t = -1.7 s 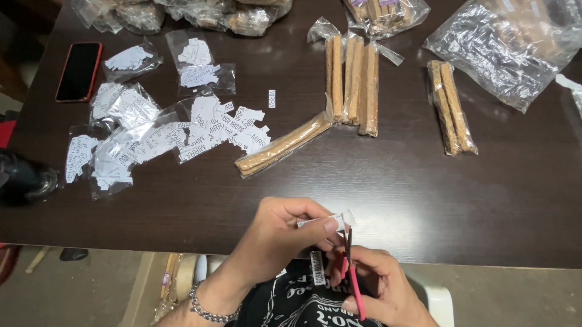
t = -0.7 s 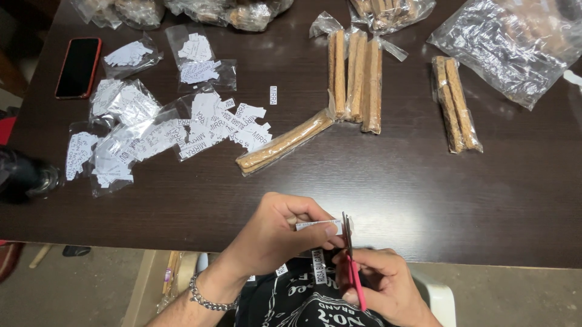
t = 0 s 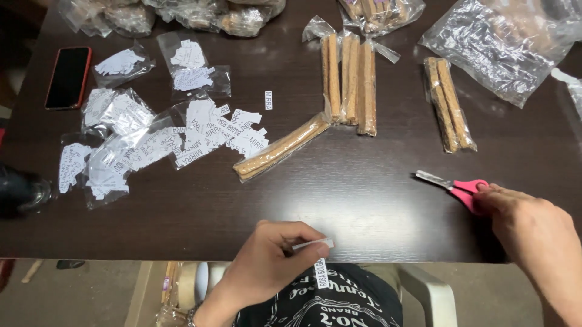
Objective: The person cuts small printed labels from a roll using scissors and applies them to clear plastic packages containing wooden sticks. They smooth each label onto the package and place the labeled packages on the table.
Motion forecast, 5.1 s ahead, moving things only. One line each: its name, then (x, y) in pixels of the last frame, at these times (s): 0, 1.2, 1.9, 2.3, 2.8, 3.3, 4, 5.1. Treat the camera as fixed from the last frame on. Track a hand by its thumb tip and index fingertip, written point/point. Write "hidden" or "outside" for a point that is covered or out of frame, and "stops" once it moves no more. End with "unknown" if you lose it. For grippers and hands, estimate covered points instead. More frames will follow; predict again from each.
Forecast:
clear package of wooden sticks: (282, 148) (282, 148) (290, 139) (285, 149) (281, 154) (278, 160) stops
white ROSA BULGARA label: (313, 244) (321, 228) hidden hidden hidden (291, 148) (279, 130) (290, 146)
left hand: (327, 246)/(331, 254) (304, 246)/(304, 224) (273, 174)/(272, 175) (279, 169)/(278, 170) (276, 161)/(272, 159) (286, 149)/(283, 134) (272, 128)/(264, 113) (285, 145)/(278, 126)
right hand: (502, 212)/(477, 204) (335, 238)/(347, 193) (334, 138)/(327, 129) (329, 152)/(292, 130) (308, 150)/(297, 148) (308, 142)/(294, 116) (308, 145)/(303, 142) (308, 146)/(302, 148)

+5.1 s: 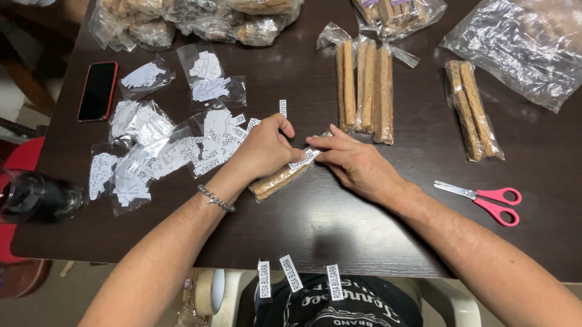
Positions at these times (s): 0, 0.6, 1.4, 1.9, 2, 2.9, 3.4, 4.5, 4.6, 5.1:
clear package of wooden sticks: (290, 172) (294, 172) (293, 174) (295, 170) (296, 170) (294, 173) (297, 172) (302, 170) (305, 170) (327, 147)
left hand: (299, 158)/(292, 139) (302, 159)/(297, 148) (282, 175)/(277, 170) (298, 170)/(290, 175) (298, 169)/(290, 175) (290, 175)/(285, 175) (294, 174)/(290, 175) (294, 183)/(292, 164) (288, 179)/(294, 159) (320, 171)/(308, 131)
right hand: (321, 159)/(315, 161) (321, 161)/(317, 160) (316, 169)/(307, 158) (309, 161)/(308, 156) (304, 159)/(305, 155) (306, 164)/(302, 158) (307, 164)/(303, 159) (316, 162)/(311, 152) (315, 165)/(308, 151) (359, 133)/(355, 104)

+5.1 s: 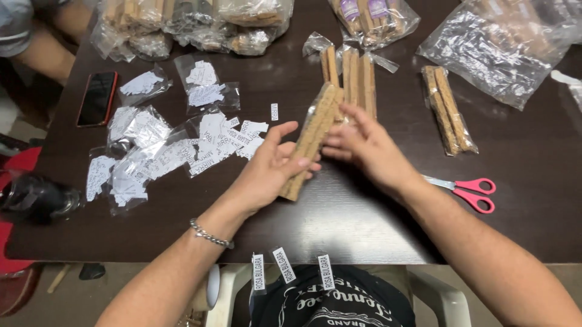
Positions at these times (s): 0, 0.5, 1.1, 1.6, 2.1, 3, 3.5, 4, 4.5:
clear package of wooden sticks: (312, 139) (403, 125) (428, 111) stops
clear package of wooden sticks: (329, 71) (329, 71) (329, 71) (333, 88) (320, 92) (338, 127) (335, 130) (342, 128) (339, 123)
left hand: (307, 163)/(295, 128) (339, 180)/(319, 133) (326, 183)/(310, 137) (342, 88)/(324, 73) (324, 99)/(304, 72) (325, 58)/(323, 47) (300, 72)/(298, 70) (315, 91)/(328, 72) (335, 112)/(334, 114)
right hand: (341, 127)/(338, 104) (406, 125)/(395, 114) (417, 112)/(417, 108) (387, 152)/(400, 102) (378, 124)/(379, 104) (331, 120)/(315, 110) (326, 124)/(310, 114) (327, 121)/(315, 105) (337, 117)/(328, 98)

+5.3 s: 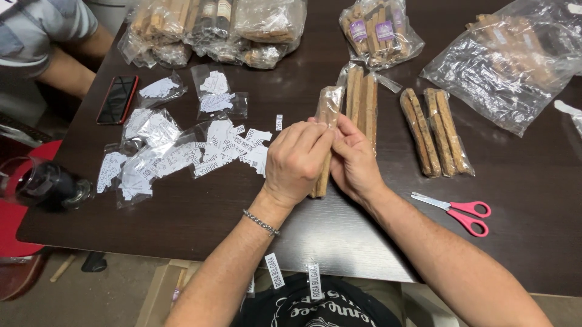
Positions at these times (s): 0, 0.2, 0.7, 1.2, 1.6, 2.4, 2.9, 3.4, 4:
clear package of wooden sticks: (326, 143) (324, 141) (324, 141) (321, 143) (320, 144) (322, 143) (319, 148) (315, 154) (327, 151)
left hand: (329, 132)/(332, 132) (326, 132)/(329, 135) (318, 115)/(308, 109) (300, 94)/(274, 76) (301, 96)/(278, 56) (317, 119)/(315, 129) (318, 135)/(321, 145) (325, 150)/(323, 150) (326, 167)/(325, 165)
right hand: (331, 130)/(323, 113) (331, 130)/(323, 110) (331, 131)/(328, 112) (327, 131)/(322, 112) (325, 136)/(318, 114) (329, 133)/(324, 114) (327, 135)/(318, 116) (323, 141)/(314, 123) (324, 132)/(319, 119)

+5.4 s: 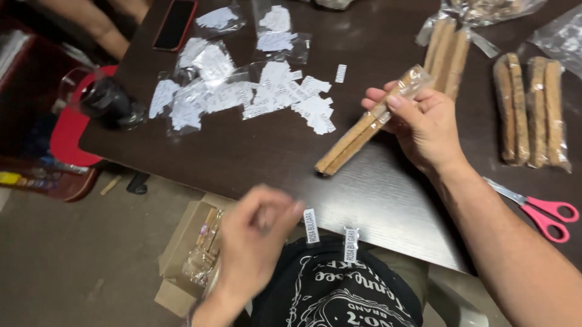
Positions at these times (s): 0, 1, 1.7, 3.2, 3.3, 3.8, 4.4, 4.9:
clear package of wooden sticks: (373, 121) (265, 152) (368, 127) (363, 125) (365, 123) (363, 124) (363, 128) (368, 123)
white ROSA BULGARA label: hidden (248, 216) (370, 131) (358, 131) (360, 129) (362, 124) (358, 133) (362, 126)
left hand: (301, 208)/(295, 212) (302, 226)/(306, 225) (365, 132)/(365, 131) (357, 123)/(342, 140) (359, 126)/(335, 143) (349, 136)/(336, 114) (364, 141)/(358, 140) (358, 165)/(343, 122)
right hand: (389, 99)/(385, 90) (312, 120)/(298, 122) (376, 103)/(374, 90) (368, 106)/(369, 95) (371, 105)/(373, 94) (378, 99)/(378, 89) (364, 117)/(372, 91) (374, 103)/(378, 94)

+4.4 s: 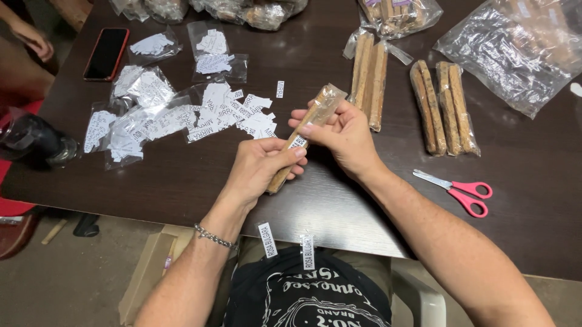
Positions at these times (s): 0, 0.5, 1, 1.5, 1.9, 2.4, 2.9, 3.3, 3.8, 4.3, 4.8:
clear package of wooden sticks: (303, 139) (306, 134) (302, 139) (298, 147) (298, 137) (303, 130) (301, 136) (300, 137) (300, 133) (302, 130) (412, 117)
white ROSA BULGARA label: (299, 144) (301, 137) (298, 143) (299, 149) (299, 142) (299, 133) (295, 143) (295, 143) (293, 141) (301, 129) hidden
left hand: (305, 151)/(301, 150) (302, 174)/(285, 135) (294, 165)/(285, 130) (292, 154)/(293, 140) (303, 138)/(290, 126) (300, 163)/(282, 126) (295, 157)/(288, 144) (295, 157)/(289, 147) (305, 152)/(296, 138) (309, 154)/(296, 138) (306, 136)/(296, 121)
right hand: (301, 129)/(306, 104) (307, 115)/(310, 106) (303, 121)/(309, 111) (302, 127)/(303, 114) (299, 123)/(307, 118) (307, 110)/(314, 106) (299, 125)/(307, 105) (300, 126)/(306, 104) (297, 124)/(305, 112) (297, 130)/(301, 114) (409, 104)/(421, 78)

